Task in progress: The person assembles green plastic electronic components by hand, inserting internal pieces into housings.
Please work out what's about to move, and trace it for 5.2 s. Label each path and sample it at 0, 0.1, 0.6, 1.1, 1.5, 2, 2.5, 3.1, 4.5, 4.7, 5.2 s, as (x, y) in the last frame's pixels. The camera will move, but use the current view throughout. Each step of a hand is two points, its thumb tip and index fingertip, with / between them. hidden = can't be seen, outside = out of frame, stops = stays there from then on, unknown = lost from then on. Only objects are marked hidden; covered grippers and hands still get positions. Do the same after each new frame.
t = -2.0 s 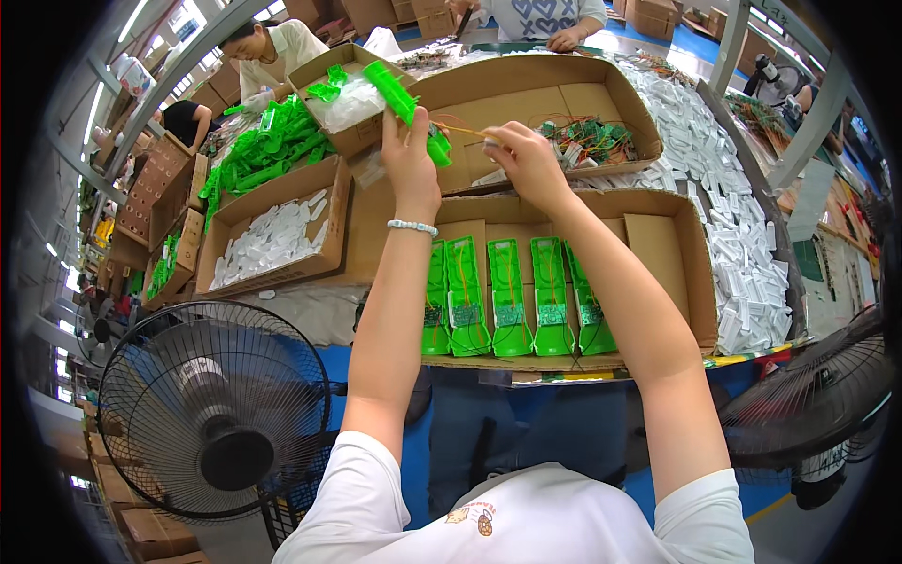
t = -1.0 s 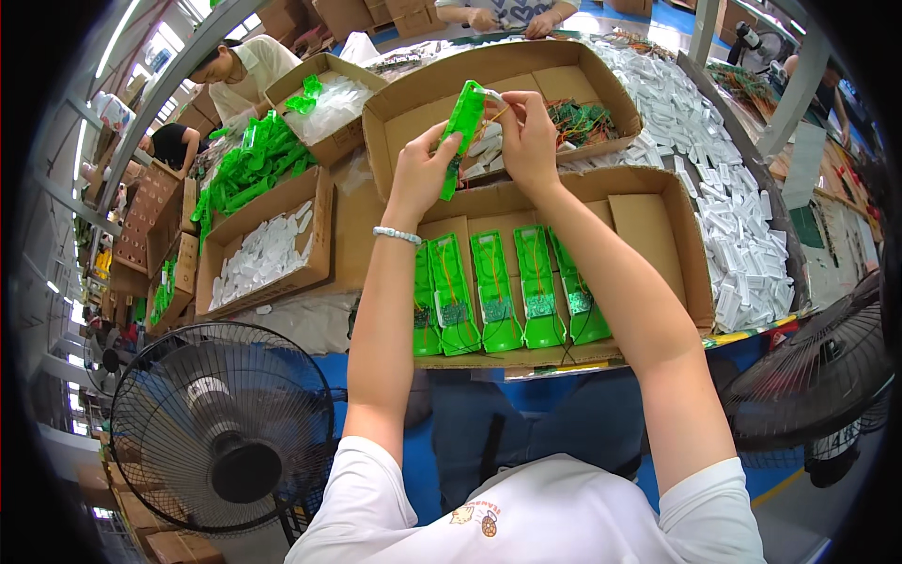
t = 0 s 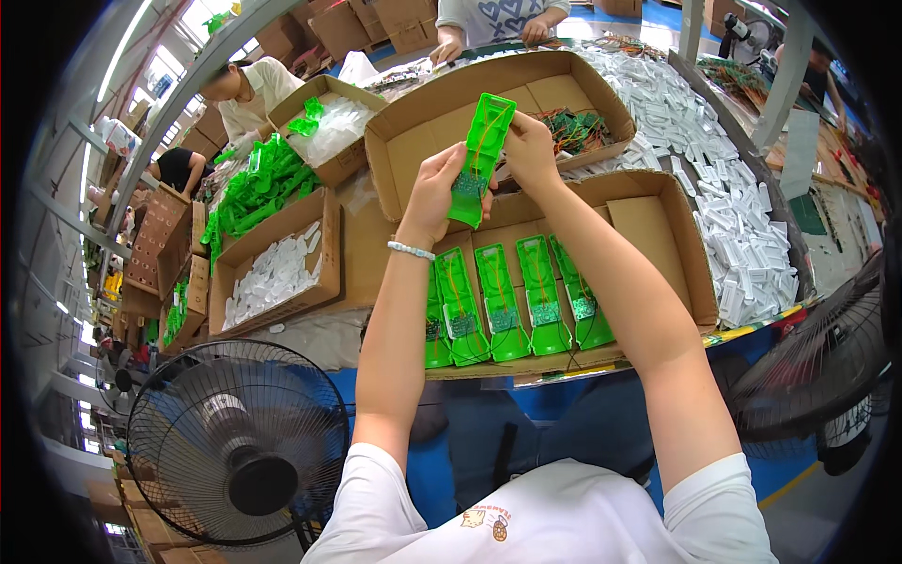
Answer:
green plastic housing with wired circuit board: (481, 158) (483, 157) (473, 150) (493, 154) (431, 140) (400, 151) (426, 132) (421, 140) stops
white oval plastic cover: hidden hidden hidden hidden hidden hidden (329, 237) (286, 229) (428, 148) stops
left hand: (461, 144)/(489, 155) (466, 144)/(489, 154) (461, 140)/(464, 145) (483, 143)/(482, 149) (413, 139)/(433, 130) (405, 141)/(409, 132) (423, 132)/(425, 130) (413, 134)/(414, 132) (413, 134)/(396, 122) (404, 136)/(396, 123) (405, 138)/(396, 119)
right hand: (496, 128)/(491, 122) (493, 126)/(487, 117) (485, 131)/(471, 124) (496, 126)/(491, 116) (484, 130)/(478, 130) (393, 145)/(378, 138) (340, 242)/(333, 233) (289, 232)/(290, 227) (427, 144)/(422, 137) (423, 146)/(424, 139) (426, 144)/(432, 143)

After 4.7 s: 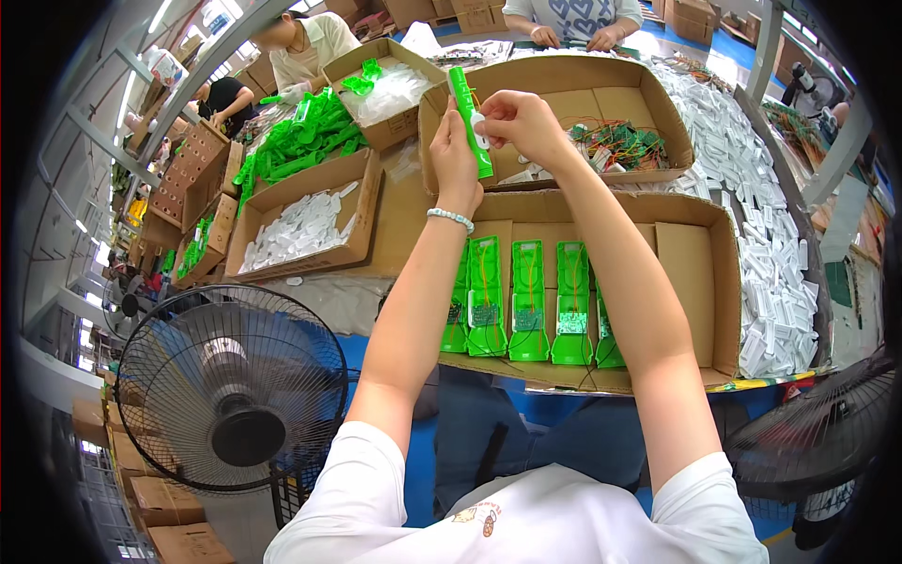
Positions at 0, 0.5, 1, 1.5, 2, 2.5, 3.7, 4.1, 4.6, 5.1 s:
white oval plastic cover: (479, 130) (486, 131) (492, 134) (469, 132) (447, 137) (454, 131) (446, 130) (457, 119) (467, 119) (480, 114)
left hand: (462, 112)/(455, 97) (463, 114)/(456, 94) (476, 114)/(470, 92) (457, 118)/(471, 101) (443, 122)/(454, 101) (445, 120)/(449, 99) (442, 118)/(462, 101) (448, 118)/(448, 95) (465, 124)/(463, 100) (465, 116)/(463, 91)
right hand: (479, 126)/(482, 119) (482, 124)/(488, 125) (483, 124)/(494, 124) (478, 125)/(477, 113) (464, 146)/(471, 124) (459, 145)/(477, 123) (466, 140)/(478, 134) (465, 128)/(475, 116) (474, 128)/(480, 122) (479, 131)/(492, 110)

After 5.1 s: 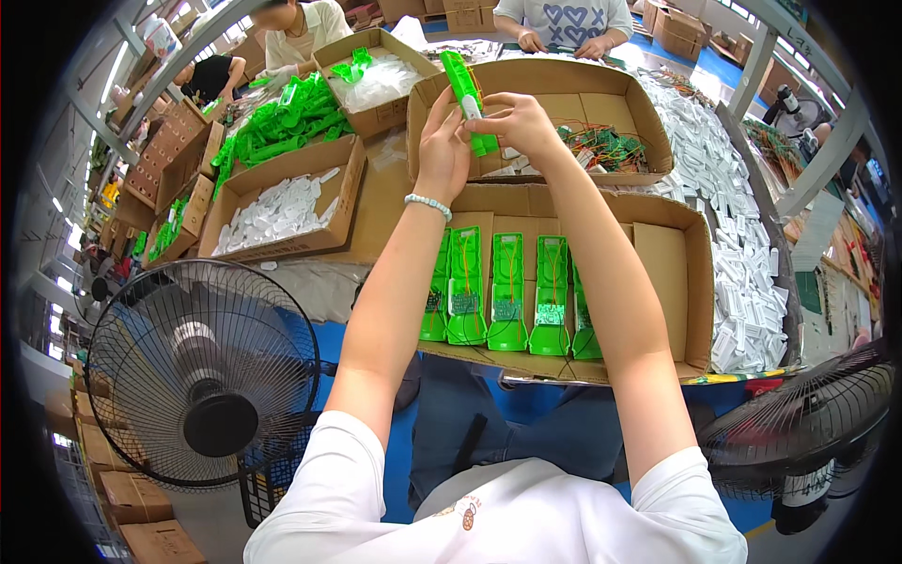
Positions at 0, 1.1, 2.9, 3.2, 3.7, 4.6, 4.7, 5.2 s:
green plastic housing with wired circuit board: (469, 103) (616, 293) stops
white oval plastic cover: (471, 109) (611, 309) (595, 311) (595, 312) hidden hidden hidden hidden
left hand: (458, 109)/(457, 85) (530, 159)/(535, 151) (532, 161)/(532, 152) (529, 161)/(530, 152) (533, 162)/(531, 155) (528, 156)/(530, 146) (531, 162)/(533, 154) (537, 157)/(540, 149)
right hand: (469, 124)/(482, 106) (609, 331)/(634, 315) (609, 331)/(630, 296) (610, 329)/(628, 296) (632, 326)/(634, 303) (653, 335)/(644, 335) (653, 342)/(646, 342) (651, 327)/(646, 332)

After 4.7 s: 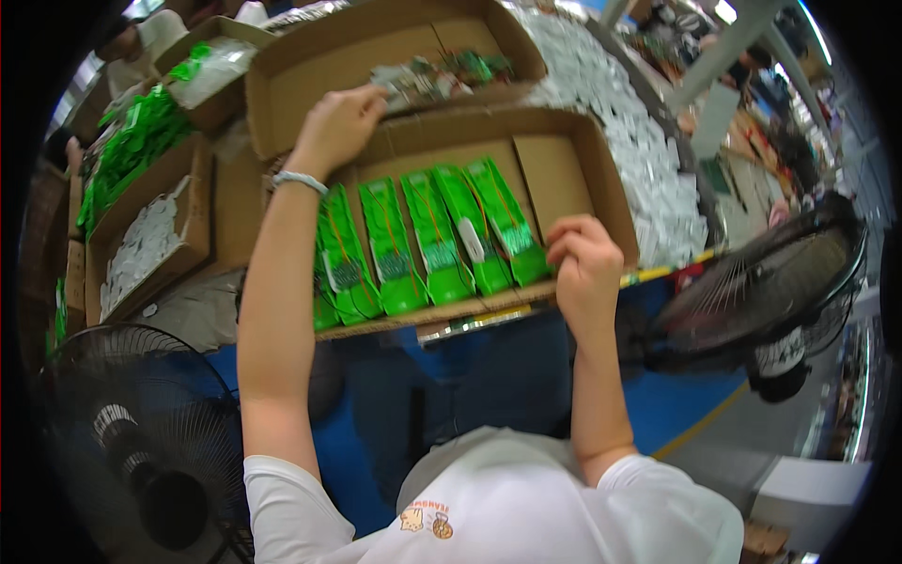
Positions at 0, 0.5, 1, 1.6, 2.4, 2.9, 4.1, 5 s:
green plastic housing: hidden hidden hidden hidden (186, 62) (178, 14) (341, 51) (347, 38)
small circuit board with orange wires: hidden hidden hidden hidden hidden hidden (454, 45) (392, 74)
left hand: (382, 101)/(384, 93) (388, 95)/(390, 87) (218, 116)/(217, 111) (165, 113)/(164, 107) (179, 73)/(175, 71) (170, 46)/(168, 45) (353, 66)/(338, 51) (380, 70)/(363, 49)
right hand: (568, 253)/(560, 255) (561, 238)/(556, 245) (540, 234)/(542, 236) (538, 249)/(544, 243) (541, 242)/(541, 230) (530, 228)/(532, 223) (474, 44)/(473, 46) (406, 61)/(398, 60)

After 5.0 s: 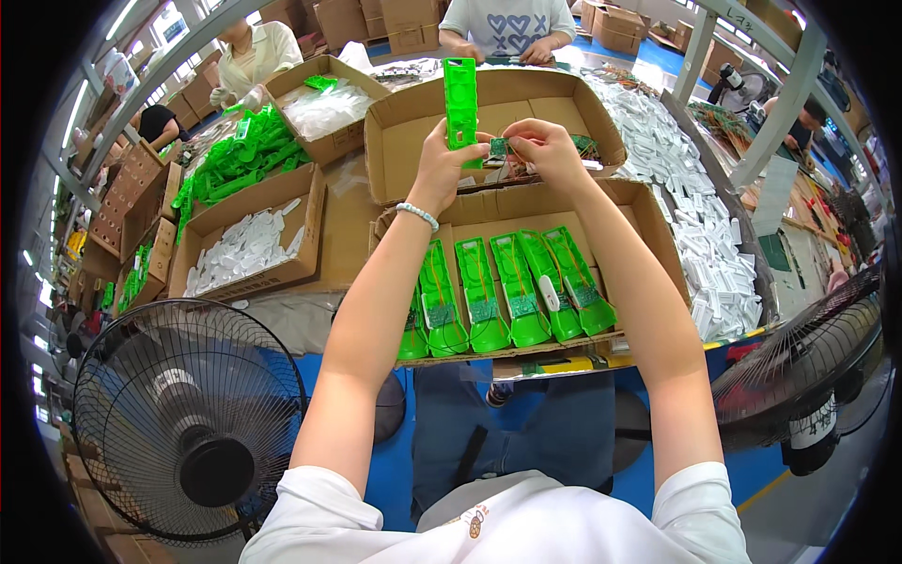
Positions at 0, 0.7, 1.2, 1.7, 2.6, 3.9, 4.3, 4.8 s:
green plastic housing: (461, 110) (460, 106) (480, 120) stops
small circuit board with orange wires: (498, 148) (492, 149) (478, 151) stops
left hand: (489, 144)/(474, 121) (482, 143)/(470, 126) (460, 121)/(482, 117) (467, 132)/(469, 110) (468, 137)/(471, 120) (483, 142)/(474, 121) stops
right hand: (510, 138)/(503, 136) (504, 140)/(502, 139) (494, 138)/(491, 136) (492, 143)/(496, 138) stops

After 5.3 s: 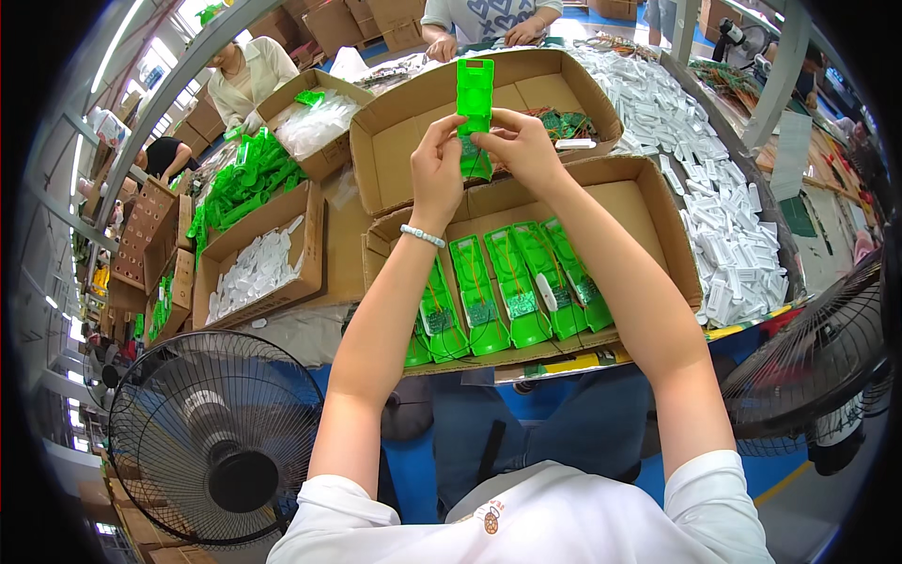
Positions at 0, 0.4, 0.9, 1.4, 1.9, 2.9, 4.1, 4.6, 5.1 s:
green plastic housing: (475, 116) (480, 118) (444, 116) (417, 113) (465, 128) (495, 142) (401, 133) (458, 103) (442, 107)
small circuit board with orange wires: (472, 145) (478, 149) (447, 137) (425, 127) (465, 158) (483, 177) hidden hidden hidden
white oval plastic cover: hidden hidden hidden hidden hidden hidden hidden (303, 227) (270, 204)
left hand: (460, 138)/(463, 118) (463, 142)/(468, 121) (436, 128)/(438, 110) (407, 121)/(403, 100) (449, 123)/(468, 114) (476, 131)/(510, 132) (414, 121)/(426, 113) (446, 99)/(448, 90) (438, 109)/(437, 104)
right hand: (476, 137)/(473, 114) (479, 138)/(479, 114) (500, 111)/(498, 95) (498, 150)/(499, 143) (508, 101)/(507, 88) (518, 104)/(515, 92) (390, 147)/(383, 133) (296, 231)/(304, 216) (271, 201)/(272, 186)

